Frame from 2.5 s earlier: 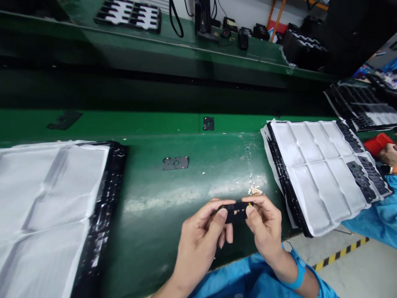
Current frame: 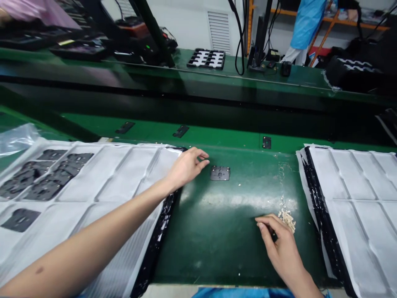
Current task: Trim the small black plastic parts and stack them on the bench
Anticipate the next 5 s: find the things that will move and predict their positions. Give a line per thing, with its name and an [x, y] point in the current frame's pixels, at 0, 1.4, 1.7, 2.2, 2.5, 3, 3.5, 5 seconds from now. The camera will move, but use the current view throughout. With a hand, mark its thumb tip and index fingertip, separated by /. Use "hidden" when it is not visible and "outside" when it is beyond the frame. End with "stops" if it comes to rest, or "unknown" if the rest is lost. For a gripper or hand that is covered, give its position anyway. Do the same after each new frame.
small black plastic plate: [181, 131] [346, 260] [357, 278] [350, 270] [352, 269] [342, 261] [335, 263] [323, 261]
left hand: [207, 160]/[207, 159] [278, 221]/[260, 234] [278, 233]/[265, 248] [279, 236]/[267, 253] [280, 234]/[269, 251] [277, 233]/[267, 249] [275, 235]/[264, 251] [265, 222]/[272, 236]
right hand: [260, 224]/[252, 222] [287, 221]/[276, 215] [287, 224]/[279, 229] [288, 228]/[278, 234] [287, 228]/[279, 232] [286, 228]/[278, 233] [283, 230]/[275, 235] [283, 231]/[281, 252]

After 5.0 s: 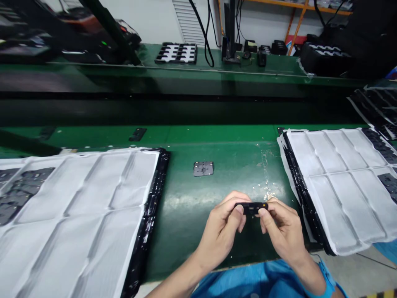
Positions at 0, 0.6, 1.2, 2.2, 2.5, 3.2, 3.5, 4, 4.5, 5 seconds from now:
small black plastic plate: [251, 208] [249, 207] [252, 204] [270, 198] [274, 198] [254, 205] [250, 206] [246, 209] [248, 212] [246, 213]
left hand: [244, 203]/[252, 215] [241, 199]/[248, 213] [244, 194]/[252, 210] [255, 207]/[260, 212] [258, 204]/[268, 195] [246, 198]/[253, 199] [243, 198]/[248, 204] [238, 200]/[242, 204] [240, 206]/[245, 209] [237, 212]/[242, 209]
right hand: [262, 209]/[261, 227] [259, 209]/[256, 226] [261, 207]/[257, 223] [277, 201]/[272, 211] [282, 201]/[277, 201] [263, 208]/[258, 211] [258, 209]/[253, 213] [254, 209]/[248, 203] [257, 206]/[251, 210] [253, 203]/[249, 211]

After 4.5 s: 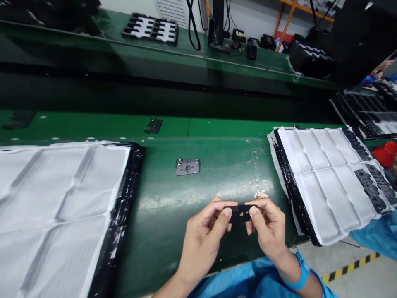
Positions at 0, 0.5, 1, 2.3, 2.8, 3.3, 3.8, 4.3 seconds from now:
small black plastic plate: [241, 214] [238, 214] [221, 219] [187, 171] stops
small black plastic plate: [154, 126] [154, 126] [154, 126] [165, 118] [198, 119] [276, 224] [251, 218] [251, 213]
left hand: [232, 208]/[238, 210] [230, 214]/[234, 211] [211, 212]/[214, 218] [181, 129]/[171, 126] [204, 132]/[195, 137] unknown
right hand: [251, 207]/[244, 211] [247, 204]/[242, 212] [228, 209]/[227, 217] [225, 210]/[221, 217] [228, 212]/[223, 210] [240, 209]/[232, 213] [249, 209]/[237, 217] [249, 208]/[240, 216]

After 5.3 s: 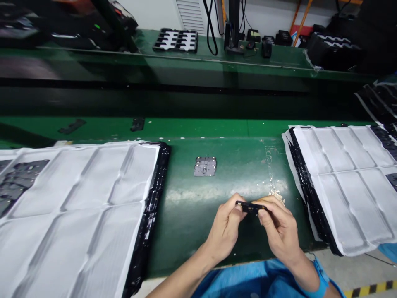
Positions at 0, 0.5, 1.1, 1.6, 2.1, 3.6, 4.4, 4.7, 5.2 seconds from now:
small black plastic plate: [250, 207] [246, 205] [263, 203] [277, 200] [271, 202] [253, 211] [259, 213] [259, 214] [259, 217]
left hand: [240, 201]/[239, 219] [239, 197]/[236, 216] [256, 207]/[253, 214] [266, 203]/[270, 195] [263, 195]/[265, 198] [247, 202]/[251, 205] [250, 208]/[251, 206] [251, 208]/[254, 208] [251, 214]/[258, 215]
right hand: [260, 210]/[249, 206] [260, 209]/[248, 207] [281, 202]/[268, 202] [288, 202]/[278, 199] [280, 206]/[270, 201] [265, 211]/[256, 205] [271, 212]/[258, 211] [270, 216]/[257, 209] [270, 209]/[255, 214]

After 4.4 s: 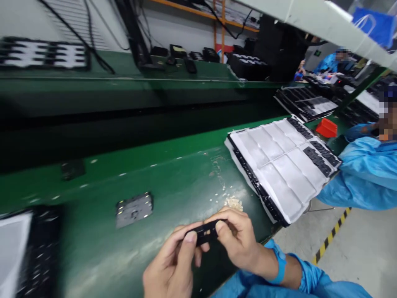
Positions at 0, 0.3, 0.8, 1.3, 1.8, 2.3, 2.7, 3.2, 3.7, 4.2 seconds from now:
small black plastic plate: [206, 233] [206, 234] [207, 236] [199, 240] [189, 246] [145, 235] hidden hidden hidden hidden
stack of black plastic plates: [135, 209] [135, 209] [135, 209] [135, 209] [135, 209] [135, 209] [127, 214] [124, 210] [193, 192] [291, 174]
left hand: [194, 232]/[200, 229] [195, 232]/[203, 229] [195, 238]/[206, 234] [190, 237]/[200, 234] [176, 243]/[184, 251] [134, 233]/[136, 230] [127, 220]/[115, 212] unknown
right hand: [216, 225]/[201, 231] [217, 228]/[202, 230] [215, 222]/[203, 236] [207, 226]/[197, 235] [197, 229]/[188, 241] [170, 235]/[158, 229] [146, 211]/[134, 198] [127, 218]/[136, 208] [184, 204]/[194, 193] [298, 176]/[293, 180]

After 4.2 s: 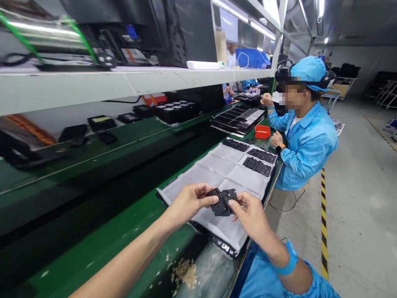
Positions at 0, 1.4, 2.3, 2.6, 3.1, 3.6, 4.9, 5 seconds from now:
stack of black plastic plates: [223, 201] [264, 178] [262, 180] [263, 181] [263, 181] [264, 181] [238, 187] [237, 186]
left hand: [221, 198]/[218, 197] [247, 160]/[247, 157] [247, 163]/[245, 161] [245, 164]/[242, 162] [244, 161]/[246, 160] [248, 170]/[253, 161] [242, 183]/[235, 185] [241, 183]/[235, 183]
right hand: [228, 201]/[230, 204] [265, 177]/[265, 184] [263, 180]/[264, 187] [264, 180]/[264, 187] [264, 181]/[264, 188] [264, 181]/[265, 188] [240, 184]/[248, 185] [238, 185]/[247, 185]

